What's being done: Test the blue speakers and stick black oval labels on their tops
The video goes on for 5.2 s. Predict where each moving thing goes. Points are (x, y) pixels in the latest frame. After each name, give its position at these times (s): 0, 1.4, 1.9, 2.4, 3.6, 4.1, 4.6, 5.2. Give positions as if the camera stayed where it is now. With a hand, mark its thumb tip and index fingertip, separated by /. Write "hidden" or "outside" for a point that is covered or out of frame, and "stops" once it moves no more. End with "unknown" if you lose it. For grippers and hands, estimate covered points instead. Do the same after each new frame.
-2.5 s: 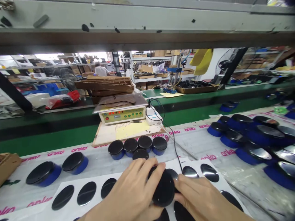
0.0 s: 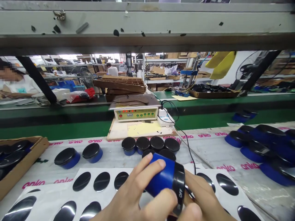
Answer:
black charging cable: (191, 157) (203, 167) (208, 162) (201, 163) stops
blue speaker with black top: (166, 181) (129, 166) stops
blue speaker with black top: (171, 146) (171, 146) (171, 146) (171, 146) (173, 139) (162, 139) (142, 152) (66, 176)
right hand: (180, 181)/(174, 189) (217, 155)/(217, 151) (218, 154)/(220, 151) (219, 148)/(219, 150) (172, 143)/(165, 134) (168, 135)/(160, 123) (138, 147)/(138, 142) (138, 152)/(136, 140)

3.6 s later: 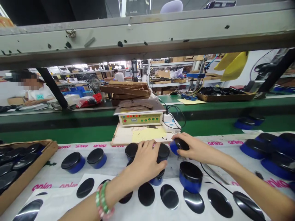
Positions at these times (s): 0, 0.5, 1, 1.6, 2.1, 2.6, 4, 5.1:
blue speaker with black top: (132, 173) (132, 173) (132, 173) (132, 173) (144, 173) (154, 163) (153, 166) hidden
blue speaker with black top: (179, 146) (167, 147) (144, 161) (70, 180) stops
blue speaker with black top: hidden hidden hidden (146, 152) (146, 152) (148, 133) (97, 163) (97, 163)
blue speaker with black top: (132, 152) (132, 152) (132, 152) (132, 152) (132, 152) (132, 152) (142, 152) hidden
left hand: (165, 159)/(162, 146) (173, 158)/(167, 126) (151, 171)/(147, 142) (76, 178)/(71, 166) (149, 186)/(147, 157) (160, 178)/(154, 152) (127, 167)/(130, 145) (177, 158)/(170, 141)
right hand: (178, 151)/(170, 141) (173, 143)/(165, 129) (140, 156)/(141, 151) (142, 159)/(140, 146) (163, 160)/(156, 153) (144, 139)/(140, 132) (133, 152)/(135, 146) (193, 148)/(189, 138)

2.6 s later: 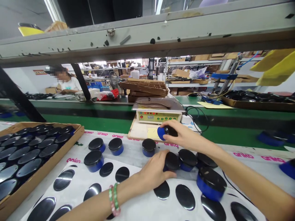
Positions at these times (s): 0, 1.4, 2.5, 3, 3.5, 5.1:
blue speaker with black top: (167, 132) (116, 151) stops
blue speaker with black top: (148, 147) (158, 149) hidden (166, 146) stops
blue speaker with black top: hidden hidden (274, 136) (250, 139) hidden (264, 167)
left hand: (177, 177)/(171, 152) (145, 160)/(148, 140) (198, 162)/(190, 144) (218, 192)/(226, 167) (113, 193)/(120, 178) (146, 174)/(144, 154)
right hand: (164, 137)/(159, 130) (150, 147)/(151, 143) (217, 155)/(212, 144) (242, 136)/(244, 132) (195, 184)/(187, 174) unknown

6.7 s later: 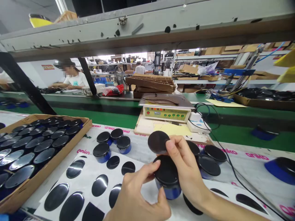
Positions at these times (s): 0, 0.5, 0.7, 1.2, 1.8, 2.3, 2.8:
blue speaker with black top: (168, 177) (154, 193) (151, 195) (153, 196) (153, 196) (153, 196) (152, 194)
black oval label: (159, 142) (164, 158) (163, 188) (153, 192) stops
left hand: (153, 191)/(158, 163) (153, 209)/(145, 172) (154, 209)/(146, 175) (156, 207)/(147, 175) (155, 208)/(147, 176) (156, 206)/(147, 175) (150, 205)/(160, 178)
right hand: (170, 140)/(168, 148) (170, 154)/(170, 162) (169, 171)/(172, 186) (156, 178)/(161, 194) (155, 178)/(161, 191) (156, 180)/(163, 193) (165, 176)/(175, 172)

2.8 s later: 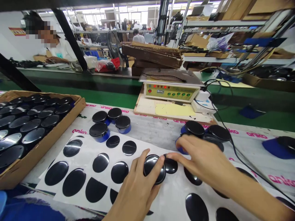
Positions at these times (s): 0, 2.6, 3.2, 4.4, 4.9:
blue speaker with black top: (154, 169) (104, 93) stops
blue speaker with black top: (184, 145) (172, 177) (173, 177) (174, 180) (123, 93)
blue speaker with black top: (193, 129) (193, 129) (193, 129) (193, 129) (175, 129)
black oval label: (154, 168) (103, 90) stops
black oval label: hidden hidden (176, 178) (175, 179) (153, 144)
left hand: (153, 179)/(164, 156) (179, 194)/(169, 159) (180, 195)/(170, 159) (172, 191)/(189, 171) (135, 91)/(132, 86)

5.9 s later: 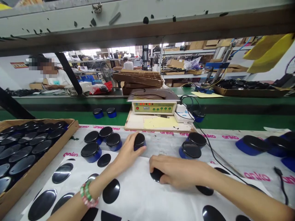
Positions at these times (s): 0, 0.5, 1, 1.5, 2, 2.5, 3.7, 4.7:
blue speaker with black top: (139, 142) (135, 159) (156, 193) (154, 190) (152, 190) (151, 190) (127, 128) (113, 113)
black oval label: (157, 175) (159, 179) (181, 196) (162, 194) (157, 191) (156, 191) (128, 124) (112, 111)
left hand: (144, 147)/(140, 133) (136, 157)/(129, 146) (164, 215)/(149, 167) (161, 207)/(148, 165) (163, 206)/(149, 166) (163, 208)/(148, 166) (132, 132)/(132, 119) (199, 170)/(189, 140)
right hand: (164, 177)/(154, 175) (163, 177)/(158, 182) (183, 190)/(189, 196) (167, 179)/(167, 186) (163, 179)/(165, 189) (165, 183)/(167, 188) (189, 114)/(188, 110) (203, 147)/(185, 135)

